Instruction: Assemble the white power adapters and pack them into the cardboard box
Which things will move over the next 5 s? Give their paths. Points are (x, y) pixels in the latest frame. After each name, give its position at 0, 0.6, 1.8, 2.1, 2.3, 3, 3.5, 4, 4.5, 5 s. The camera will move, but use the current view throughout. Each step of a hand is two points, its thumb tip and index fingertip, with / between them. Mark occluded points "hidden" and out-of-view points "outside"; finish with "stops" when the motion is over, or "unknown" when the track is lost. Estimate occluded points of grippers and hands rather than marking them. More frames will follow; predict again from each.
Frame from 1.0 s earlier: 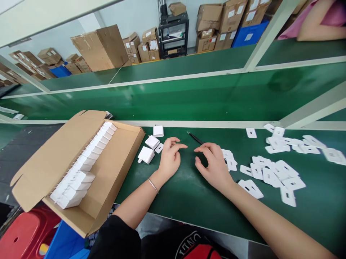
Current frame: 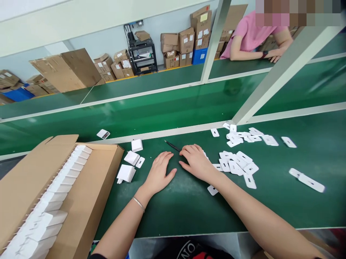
black tweezers: (173, 146) (169, 148) (177, 140) (201, 137) (198, 135) (202, 139) stops
white power adapter: (103, 134) (103, 134) (103, 134) (103, 134) (103, 134) (182, 122) (165, 145) (164, 156) (162, 160) (164, 160)
white slotted cover plate: hidden hidden hidden hidden hidden hidden hidden (194, 150) (191, 152) (180, 154)
left hand: (175, 169)/(175, 155) (176, 171)/(177, 154) (171, 167)/(177, 161) (172, 171)/(173, 164) (168, 166)/(170, 159) (186, 124)/(182, 118) (163, 144)/(168, 140) (157, 153)/(166, 151) (151, 160)/(162, 153) unknown
right hand: (181, 160)/(180, 157) (193, 151)/(198, 147) (183, 152)/(181, 144) (199, 146)/(204, 150) (197, 146)/(200, 141) (191, 159)/(193, 153) (193, 154)/(188, 153) (188, 166)/(177, 165) (192, 155)/(190, 148) (181, 160)/(176, 152)

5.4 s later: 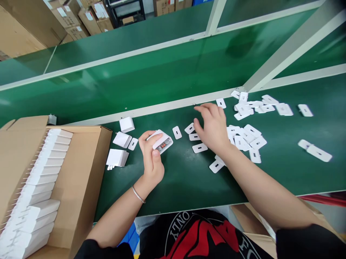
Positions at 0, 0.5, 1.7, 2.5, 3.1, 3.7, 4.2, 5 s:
black tweezers: (199, 106) (208, 108) (210, 150) (209, 148) (212, 143) (217, 103) (218, 119) (218, 119)
white power adapter: (162, 141) (161, 141) (172, 140) (171, 141) (173, 141) (163, 140) (161, 142) (170, 148)
white slotted cover plate: (190, 128) (190, 128) (190, 128) (190, 128) (190, 128) (190, 128) (190, 123) (171, 144)
left hand: (155, 152)/(163, 136) (157, 150)/(162, 134) (170, 153)/(164, 136) (170, 154)/(165, 136) (170, 153)/(166, 136) (155, 140)/(160, 132) (148, 137)/(161, 135) (167, 143)/(169, 138)
right hand: (194, 120)/(193, 111) (209, 107)/(208, 96) (185, 152)/(184, 147) (184, 151)/(182, 148) (189, 142)/(187, 142) (209, 115)/(202, 111) (190, 120)/(190, 124) (172, 143)/(171, 141)

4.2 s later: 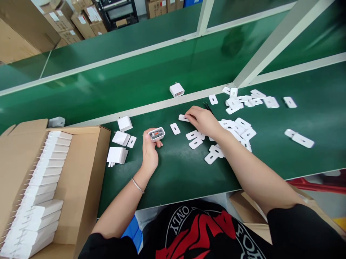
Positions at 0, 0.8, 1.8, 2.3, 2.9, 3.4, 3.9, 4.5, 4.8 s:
white power adapter: (156, 135) (165, 138) (163, 139) (165, 138) (165, 137) (133, 146) (45, 202) (63, 188) (62, 194)
white power adapter: (57, 122) (57, 122) (57, 122) (57, 122) (57, 122) (57, 122) (169, 96) (156, 164) (160, 169)
white slotted cover plate: (184, 118) (166, 137) (163, 141) (165, 140) (166, 143) hidden hidden hidden hidden
left hand: (145, 134)/(158, 132) (163, 138)/(166, 133) (160, 138)/(168, 134) (158, 137)/(169, 133) (160, 139)/(168, 133) (141, 154)/(138, 142) (56, 205)/(37, 194) (70, 198)/(73, 190) (63, 198)/(64, 190)
right hand: (184, 117)/(185, 121) (167, 137)/(167, 136) (165, 141)/(165, 136) (166, 138)/(166, 136) (164, 141)/(165, 134) (177, 116)/(176, 107) (170, 95)/(170, 88) (163, 154)/(159, 142) (165, 161)/(157, 149)

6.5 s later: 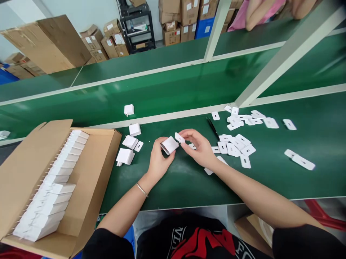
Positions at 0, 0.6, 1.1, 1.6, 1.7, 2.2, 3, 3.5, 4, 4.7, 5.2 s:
white power adapter: (169, 145) (167, 149) (170, 150) (172, 149) (172, 149) (172, 152) (177, 149) (177, 150) (176, 152) (172, 153) (154, 174)
white slotted cover plate: (180, 138) (177, 144) (174, 151) (173, 150) (173, 149) (172, 153) (176, 154) (177, 156) hidden hidden hidden
left hand: (174, 150)/(168, 140) (176, 151)/(166, 142) (175, 154)/(169, 143) (173, 152)/(174, 146) (171, 150)/(174, 147) (169, 153)/(172, 146) (173, 152)/(180, 149) (174, 153)/(181, 151) (165, 149)/(174, 140) (175, 150)/(173, 143) (149, 174)/(151, 154)
right hand: (181, 142)/(181, 138) (181, 149)/(179, 146) (176, 155)/(176, 150) (176, 154)/(175, 149) (176, 154)/(174, 149) (175, 151)/(171, 147) (174, 154)/(175, 149) (173, 155)/(175, 151) (171, 162)/(173, 150) (174, 158)/(170, 144) (171, 166)/(166, 151)

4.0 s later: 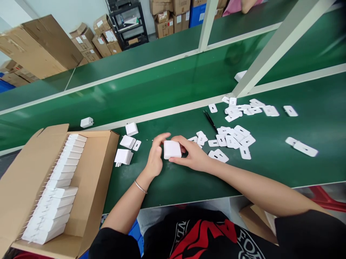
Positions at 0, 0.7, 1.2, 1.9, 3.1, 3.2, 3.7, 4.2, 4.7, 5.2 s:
white power adapter: (172, 150) (168, 150) (150, 171) (70, 182) stops
white power adapter: (86, 122) (86, 122) (86, 122) (86, 122) (177, 98) (180, 108) (150, 142) (156, 141) (165, 141) (161, 144)
white slotted cover plate: hidden hidden hidden hidden (184, 134) (184, 132) (181, 130) (181, 129) (172, 143) (170, 145)
left hand: (161, 148)/(170, 137) (171, 147)/(170, 140) (145, 175)/(147, 154) (77, 180)/(73, 177) (173, 106)/(164, 103) (175, 113)/(160, 111) (167, 140)/(153, 136) (172, 143)/(162, 140) (171, 151)/(171, 142) (166, 144)/(171, 141)
right hand: (168, 160)/(170, 147) (172, 156)/(166, 142) (169, 164)/(163, 149) (178, 145)/(177, 136) (186, 136)/(185, 131) (188, 133)/(187, 130) (184, 129)/(184, 130) (182, 132)/(180, 129) (175, 146)/(172, 140) (172, 150)/(171, 140)

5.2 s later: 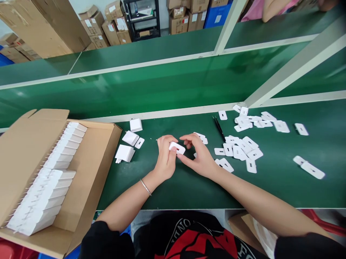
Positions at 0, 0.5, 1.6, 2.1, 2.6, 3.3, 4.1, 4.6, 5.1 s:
white power adapter: (176, 148) (176, 147) (183, 148) (184, 150) (183, 149) (185, 152) (183, 151) (182, 156) (68, 191)
left hand: (174, 146)/(178, 143) (176, 144)/(179, 145) (178, 150)/(184, 146) (178, 149)/(185, 144) (178, 149)/(185, 145) (177, 149)/(186, 145) (167, 141)/(179, 133) (176, 148)/(179, 130) (97, 161)/(90, 152)
right hand: (178, 153)/(178, 142) (178, 149)/(177, 145) (180, 153)/(178, 144) (177, 154)/(178, 145) (182, 150)/(179, 145) (183, 147)/(178, 145) (177, 156)/(177, 143) (177, 157)/(176, 137) (177, 152)/(176, 138)

